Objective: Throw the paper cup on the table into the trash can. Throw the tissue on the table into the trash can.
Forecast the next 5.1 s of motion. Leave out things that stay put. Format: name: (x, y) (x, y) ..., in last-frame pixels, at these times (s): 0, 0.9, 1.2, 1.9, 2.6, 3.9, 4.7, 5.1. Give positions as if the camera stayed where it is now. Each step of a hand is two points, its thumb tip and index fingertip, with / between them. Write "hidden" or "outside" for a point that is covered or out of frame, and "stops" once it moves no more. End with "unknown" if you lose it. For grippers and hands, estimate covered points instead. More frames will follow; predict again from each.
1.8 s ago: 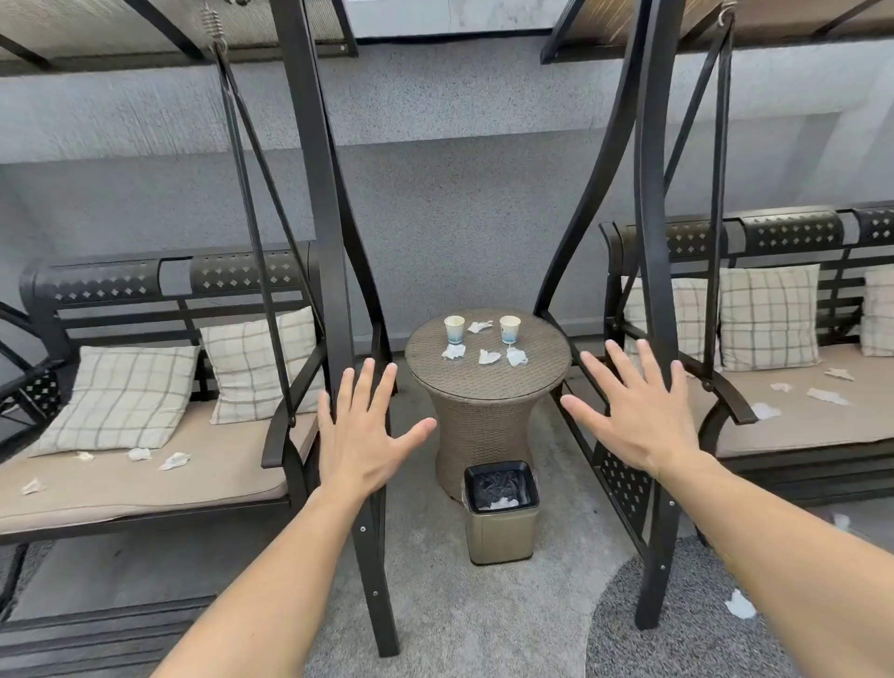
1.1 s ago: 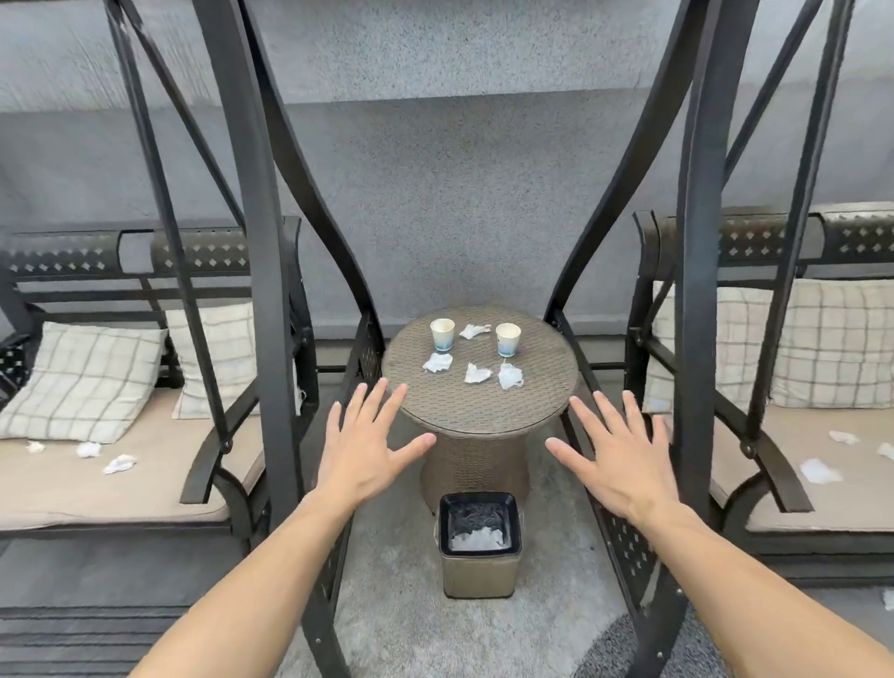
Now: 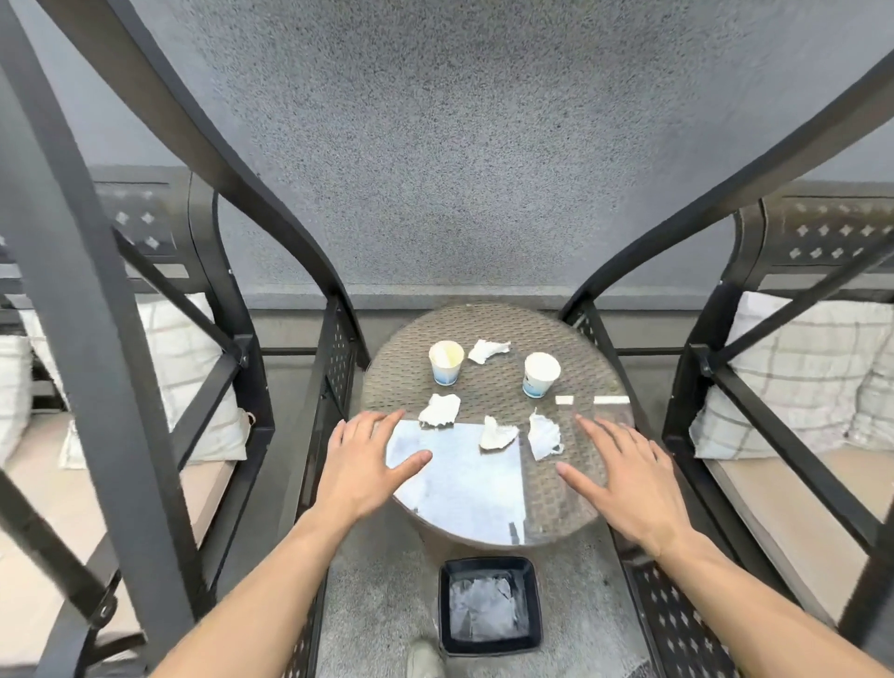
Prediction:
paper cup: (446, 362) (446, 362) (449, 359) (434, 394) (448, 585) (477, 608) (462, 621) (462, 621)
paper cup: (539, 373) (539, 373) (536, 373) (538, 402) (540, 582) (497, 601) stops
left hand: (426, 450)/(401, 407) (460, 373)/(436, 346) (462, 367)/(436, 338) (453, 401)/(417, 371) (467, 602)/(437, 548) (484, 620)/(470, 576) (489, 565)/(463, 537) (457, 476)/(435, 447)
right hand: (562, 460)/(582, 412) (538, 381)/(551, 344) (533, 386)/(539, 348) (538, 426)/(543, 380) (544, 616)/(544, 549) (501, 618)/(503, 573) (581, 575)/(588, 533) (562, 479)/(575, 442)

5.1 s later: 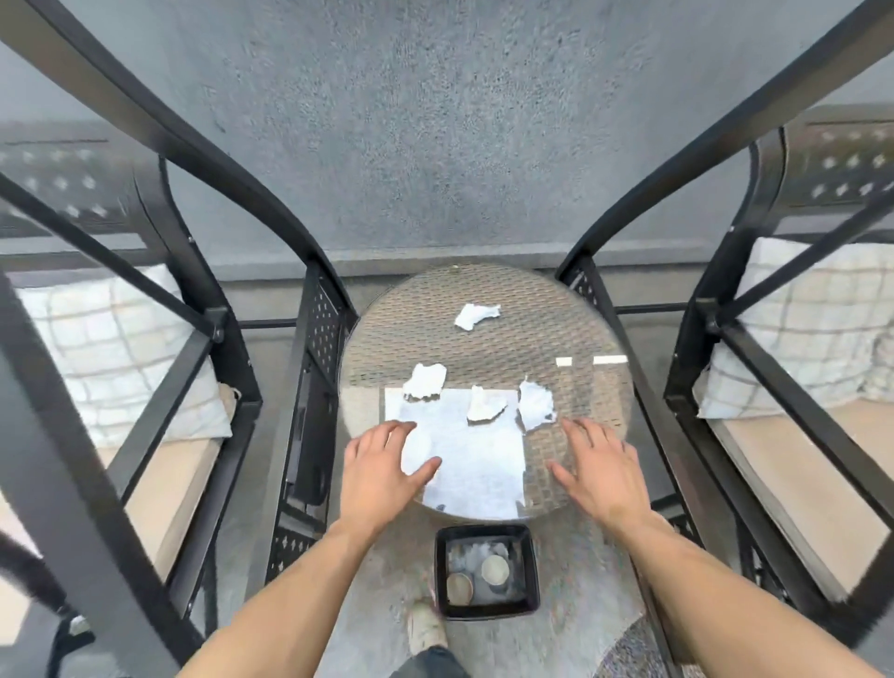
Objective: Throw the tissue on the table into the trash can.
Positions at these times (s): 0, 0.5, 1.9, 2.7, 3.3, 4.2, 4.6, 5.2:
crumpled white tissue: (425, 380) (425, 380) (423, 386) (426, 394) (429, 415) (485, 559) (469, 572) (465, 577)
crumpled white tissue: (485, 405) (485, 405) (432, 374) (433, 389) (433, 410) (488, 558) (470, 570) (466, 578)
crumpled white tissue: (535, 404) (535, 404) (484, 355) (469, 334) (490, 413) (573, 559) (543, 585) (510, 580)
crumpled white tissue: (476, 316) (476, 316) (476, 316) (480, 314) (492, 410) (574, 556) (544, 583) (510, 579)
left hand: (435, 454)/(413, 423) (448, 402)/(423, 373) (424, 395)/(415, 345) (420, 393)/(420, 387) (429, 417)/(432, 404) (485, 570)/(480, 556) (470, 575)/(470, 550) (460, 575)/(462, 560)
right hand: (550, 453)/(565, 413) (544, 404)/(556, 368) (486, 358)/(479, 327) (472, 334)/(473, 333) (489, 413)/(489, 398) (580, 558)/(574, 534) (543, 578)/(541, 569) (517, 576)/(516, 569)

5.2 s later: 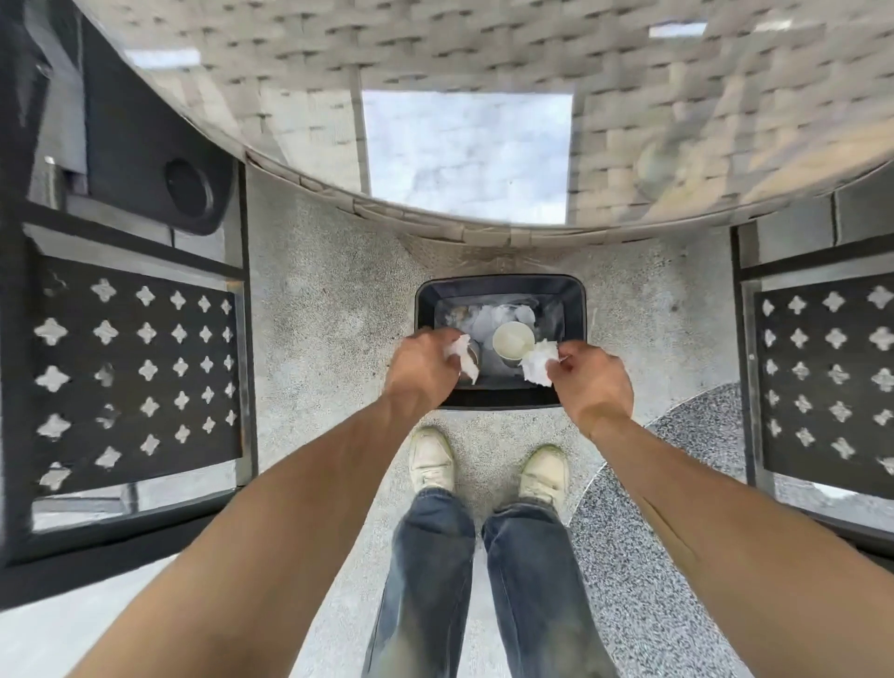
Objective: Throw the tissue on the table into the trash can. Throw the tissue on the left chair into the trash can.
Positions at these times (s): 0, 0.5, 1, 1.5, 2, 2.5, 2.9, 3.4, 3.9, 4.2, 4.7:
crumpled white tissue: (462, 355) (464, 337) hidden hidden hidden hidden hidden hidden hidden hidden hidden
crumpled white tissue: (464, 356) (467, 337) hidden hidden hidden hidden hidden hidden hidden hidden hidden
crumpled white tissue: (539, 362) (512, 337) hidden hidden hidden hidden hidden hidden hidden hidden hidden
crumpled white tissue: (541, 361) (512, 335) hidden hidden hidden hidden hidden hidden hidden hidden hidden
left hand: (453, 353)/(459, 331) (468, 355)/(451, 307) (487, 521)/(432, 269) unknown
right hand: (554, 358)/(552, 347) (537, 355)/(552, 312) (605, 517)/(708, 265) unknown

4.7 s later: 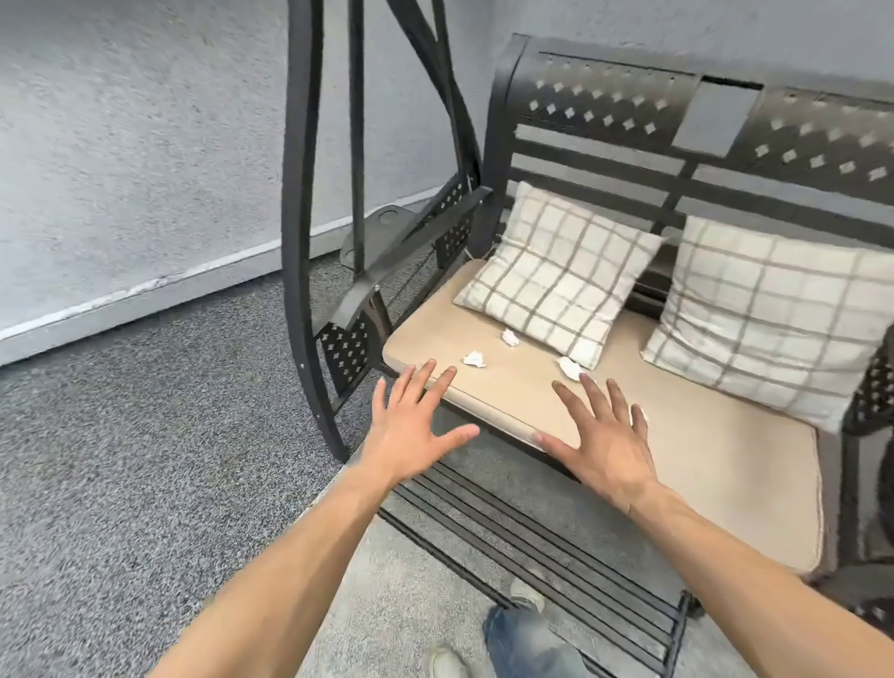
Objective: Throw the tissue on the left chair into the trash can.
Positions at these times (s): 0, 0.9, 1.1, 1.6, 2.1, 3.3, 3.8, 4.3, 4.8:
small white tissue scrap: (474, 359) (474, 359) (477, 359) (486, 357) (494, 356) (533, 339) (615, 255) (642, 210) (819, 308)
small white tissue scrap: (510, 337) (510, 337) (510, 337) (510, 337) (510, 337) (534, 339) (613, 259) (641, 217) (815, 321)
crumpled white tissue: (570, 368) (570, 368) (570, 368) (570, 368) (570, 368) (615, 361) (739, 297) (791, 272) outside
crumpled white tissue: (621, 415) (621, 415) (621, 415) (621, 415) (605, 405) (628, 370) (761, 312) (817, 296) outside
left hand: (476, 424)/(451, 364) (526, 362)/(513, 334) (511, 360)/(503, 335) (487, 369)/(494, 355) (491, 355)/(501, 349) (525, 337)/(539, 338) (608, 261)/(629, 257) (639, 223)/(661, 215) (813, 319)/(824, 309)
right hand: (539, 431)/(561, 381) (624, 387)/(651, 364) (609, 390)/(637, 372) (598, 411)/(614, 395) (605, 406)/(600, 398) (633, 371)/(627, 368) (753, 307)/(752, 299) (806, 291)/(813, 283) outside

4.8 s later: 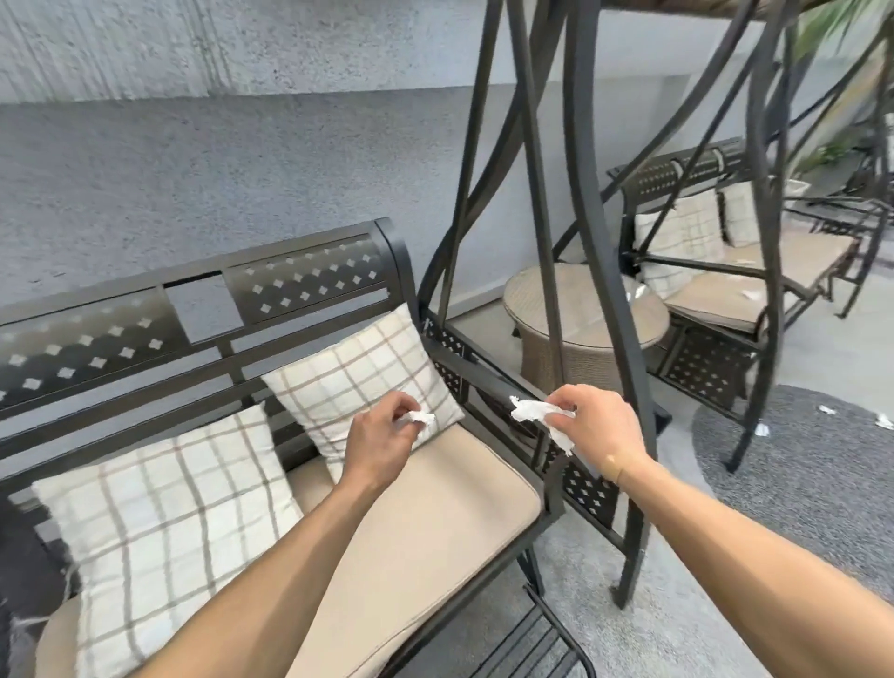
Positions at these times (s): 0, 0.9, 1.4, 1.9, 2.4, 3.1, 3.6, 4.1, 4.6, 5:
small white tissue scrap: (420, 419) (851, 428) (831, 358) (795, 308) (792, 285) (691, 296) (661, 318) (659, 370) (632, 415) hidden
small white tissue scrap: (423, 421) (844, 431) (826, 361) (792, 311) (791, 287) (693, 296) (663, 317) (660, 368) (633, 413) hidden
crumpled white tissue: (532, 411) outside outside (888, 326) (857, 293) (720, 289) (679, 311) (672, 360) (639, 406) (635, 402)
crumpled white tissue: (559, 435) outside outside outside (866, 313) (731, 302) (691, 321) (686, 367) (650, 414) hidden
left hand: (422, 422)/(420, 412) (835, 423)/(839, 421) (816, 360)/(820, 358) (785, 314)/(788, 309) (784, 292)/(787, 289) (687, 295)/(684, 295) (658, 321)/(655, 319) (658, 374)/(655, 371) (629, 416)/(624, 418) (634, 407)/(622, 411)
right hand: (547, 412)/(546, 404) outside outside (893, 328)/outside (864, 294)/(863, 294) (725, 288)/(722, 288) (684, 309)/(682, 310) (677, 357)/(673, 358) (642, 404)/(641, 406) (647, 401)/(637, 397)

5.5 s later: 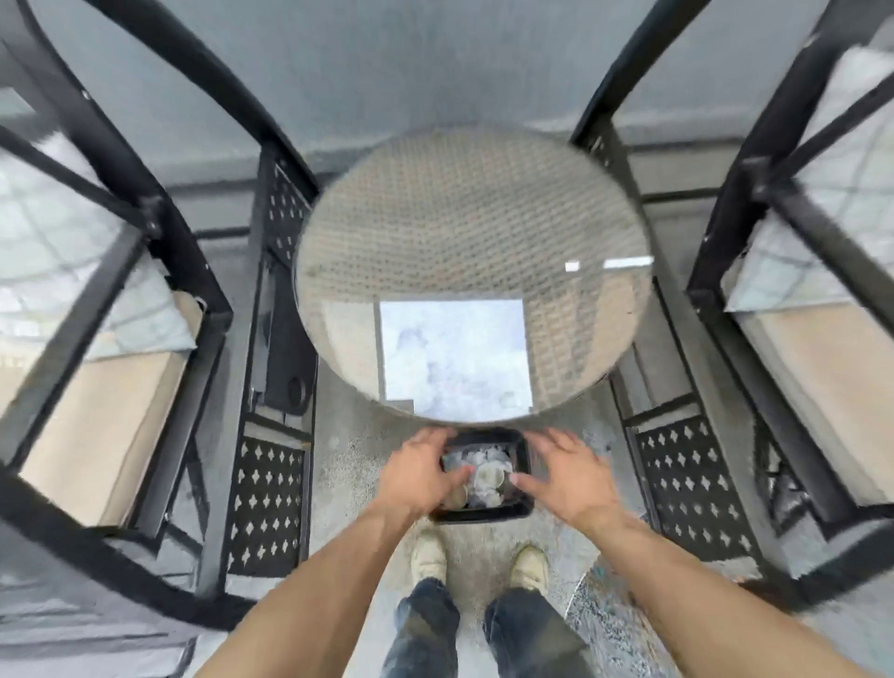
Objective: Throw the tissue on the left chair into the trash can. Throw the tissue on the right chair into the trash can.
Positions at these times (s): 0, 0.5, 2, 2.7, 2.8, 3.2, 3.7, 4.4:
left hand: (474, 459)/(454, 422) (577, 384)/(574, 260) unknown
right hand: (518, 466)/(532, 419) (683, 383)/(751, 279) unknown

